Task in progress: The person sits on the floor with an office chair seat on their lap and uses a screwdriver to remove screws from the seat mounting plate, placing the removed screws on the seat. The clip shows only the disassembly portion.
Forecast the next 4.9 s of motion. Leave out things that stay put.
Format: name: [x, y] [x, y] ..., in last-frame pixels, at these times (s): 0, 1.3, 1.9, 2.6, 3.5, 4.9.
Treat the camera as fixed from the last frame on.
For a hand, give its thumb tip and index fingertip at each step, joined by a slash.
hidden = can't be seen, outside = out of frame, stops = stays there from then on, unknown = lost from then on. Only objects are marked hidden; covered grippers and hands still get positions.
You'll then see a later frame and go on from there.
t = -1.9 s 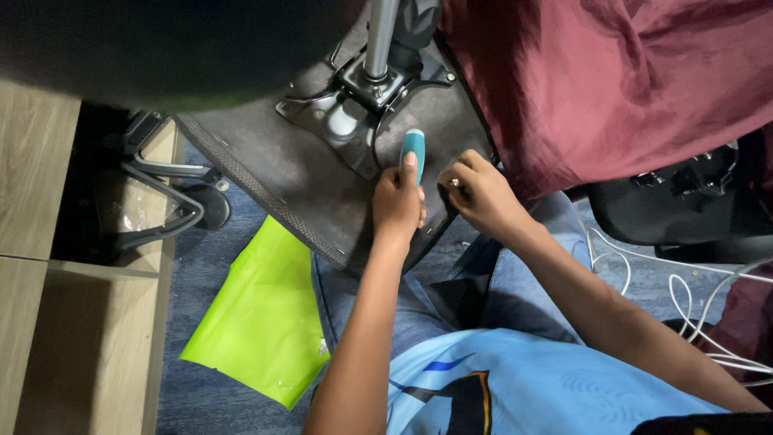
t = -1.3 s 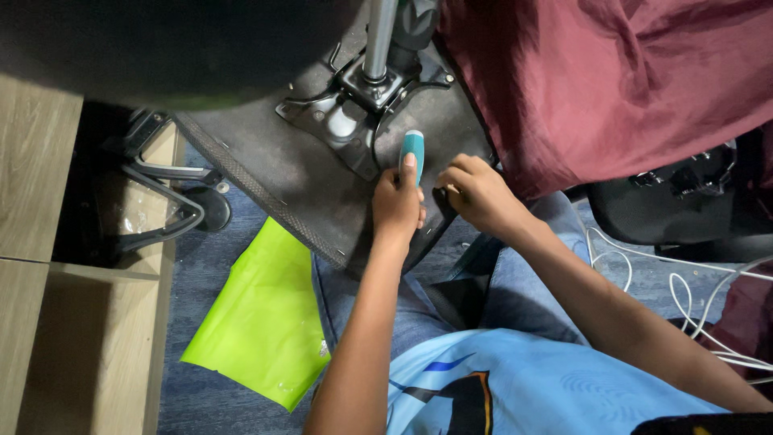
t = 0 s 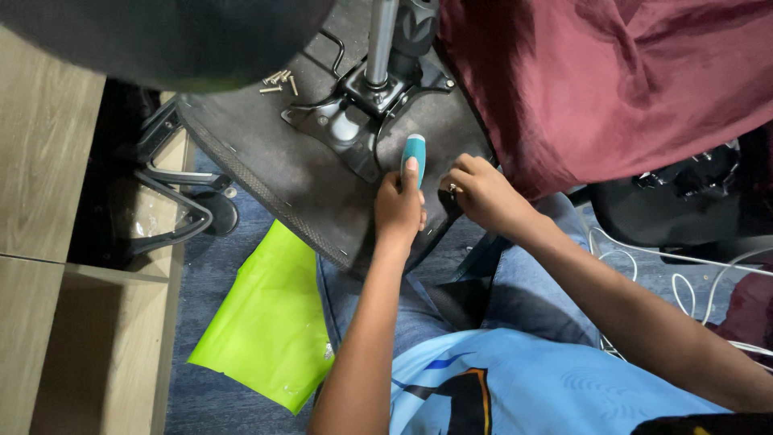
teal-handled screwdriver: [412, 173] [444, 195] [501, 172] [485, 192] [486, 193] [570, 145]
black office chair seat with mounting plate and column: [347, 126] [347, 126] [347, 126] [347, 126] [349, 119] [354, 99]
small silver screw: [453, 187] hidden [358, 149] hidden [241, 44] [241, 44]
left hand: [411, 159]/[418, 183] [462, 203]/[443, 177] [360, 144]/[362, 136] [279, 104]/[276, 88] [403, 162]/[392, 146] [413, 152]/[403, 138]
right hand: [459, 192]/[442, 187] [455, 157]/[448, 144] [507, 120]/[491, 122] [478, 148]/[460, 140] [466, 145]/[463, 150] [571, 85]/[569, 77]

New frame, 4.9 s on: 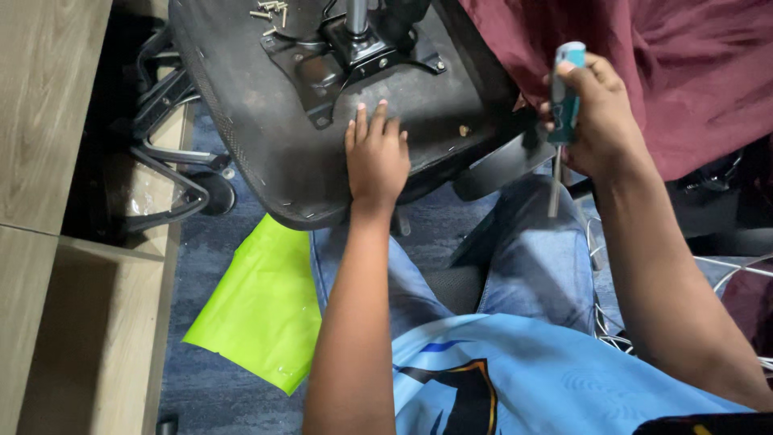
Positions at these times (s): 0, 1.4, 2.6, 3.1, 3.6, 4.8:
teal-handled screwdriver: [562, 127] [491, 103] [495, 55] [494, 108] [479, 116] [444, 114]
black office chair seat with mounting plate and column: [344, 79] [306, 75] [313, 81] stops
small silver screw: hidden hidden [399, 98] [423, 165] stops
left hand: [404, 135]/[395, 120] outside [392, 96]/[386, 82] [420, 163]/[421, 157] [424, 164]/[417, 160] [426, 162]/[419, 159]
right hand: [564, 65]/[563, 57] [501, 71]/[535, 45] [550, 14]/outside [521, 76]/[564, 49] [499, 88]/[539, 53] [462, 94]/[455, 54]

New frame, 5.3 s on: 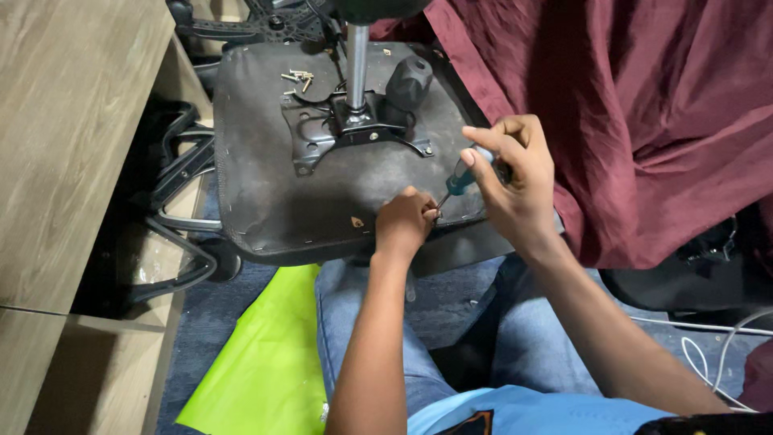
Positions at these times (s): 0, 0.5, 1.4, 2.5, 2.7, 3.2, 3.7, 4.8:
teal-handled screwdriver: [460, 179] [467, 176] [458, 175] [461, 175] [464, 175] [464, 174] [469, 173] [472, 161]
left hand: [437, 212]/[433, 208] [436, 214]/[432, 211] [434, 212]/[430, 210] [436, 207]/[434, 202] [430, 208]/[435, 200] [423, 205]/[433, 199] stops
right hand: [466, 155]/[470, 131] [487, 158]/[486, 127] [465, 169]/[459, 135] [465, 154]/[481, 126] [484, 162]/[486, 132] [469, 154]/[491, 121] [494, 158]/[497, 125] [481, 125]/[508, 113]

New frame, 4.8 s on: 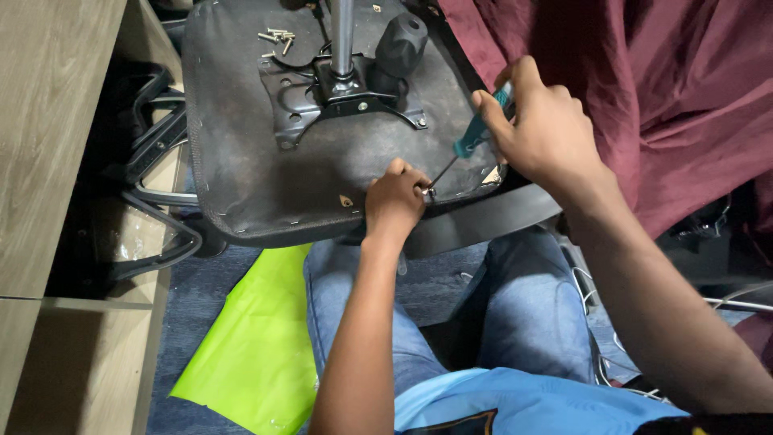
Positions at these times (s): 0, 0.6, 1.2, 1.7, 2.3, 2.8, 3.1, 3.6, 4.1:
teal-handled screwdriver: [470, 139] [450, 154] [445, 152] [445, 150] [446, 154] [444, 149] [446, 150] [445, 150] [453, 141]
right hand: [480, 99]/[509, 86] [450, 149]/[459, 125] [440, 127]/[462, 99] [445, 134]/[453, 96] [436, 135]/[442, 103] [444, 131]/[451, 89] [466, 135]/[457, 94] [440, 125]/[458, 109] [458, 121]/[468, 101]

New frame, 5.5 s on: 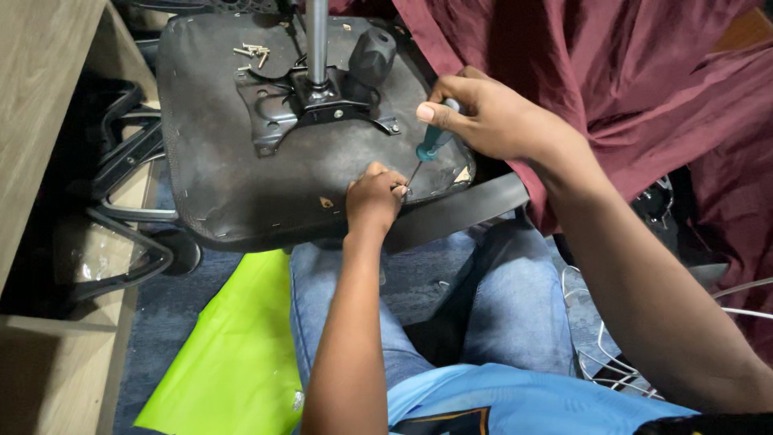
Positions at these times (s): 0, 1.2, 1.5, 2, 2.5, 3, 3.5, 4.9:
teal-handled screwdriver: [429, 145] [427, 142] [416, 152] [437, 142] [432, 145] [442, 145] [438, 149] [457, 137]
left hand: [404, 189]/[402, 185] [404, 187]/[406, 183] [406, 188]/[406, 183] [407, 189]/[408, 186] [411, 192]/[409, 189] [411, 194]/[406, 191] [411, 195]/[410, 188] [444, 184]/[426, 200]
right hand: [418, 116]/[428, 108] [415, 114]/[432, 80] [411, 141]/[417, 95] [431, 116]/[446, 99] [430, 131]/[425, 102] [453, 111]/[458, 79] [453, 130]/[453, 98] [472, 125]/[479, 101]

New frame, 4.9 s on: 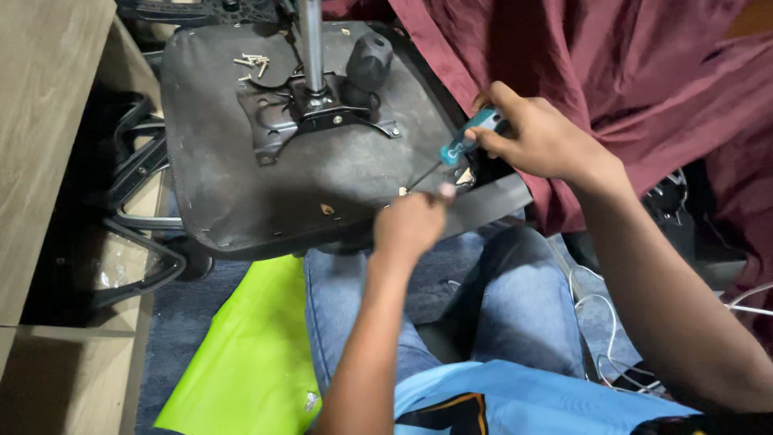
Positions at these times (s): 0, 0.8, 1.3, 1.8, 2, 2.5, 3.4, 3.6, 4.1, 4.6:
teal-handled screwdriver: [457, 147] [433, 165] [434, 161] [428, 164] [438, 166] [433, 169] [417, 171] [419, 173] [432, 170] [434, 167]
left hand: [447, 192]/[429, 208] [399, 209]/[395, 198] [412, 209]/[409, 204] [416, 209]/[409, 207] [416, 210]/[409, 208] [418, 211]/[414, 209] [413, 212]/[410, 209] [414, 211]/[408, 212] [416, 212]/[411, 210] [416, 215]/[413, 207]
right hand: [471, 135]/[478, 111] [436, 154]/[447, 111] [437, 150]/[439, 104] [432, 147]/[434, 124] [437, 133]/[452, 109] [443, 172]/[436, 150] [417, 191]/[410, 153] [428, 171]/[418, 134] [434, 160]/[439, 128] [454, 154]/[443, 120]

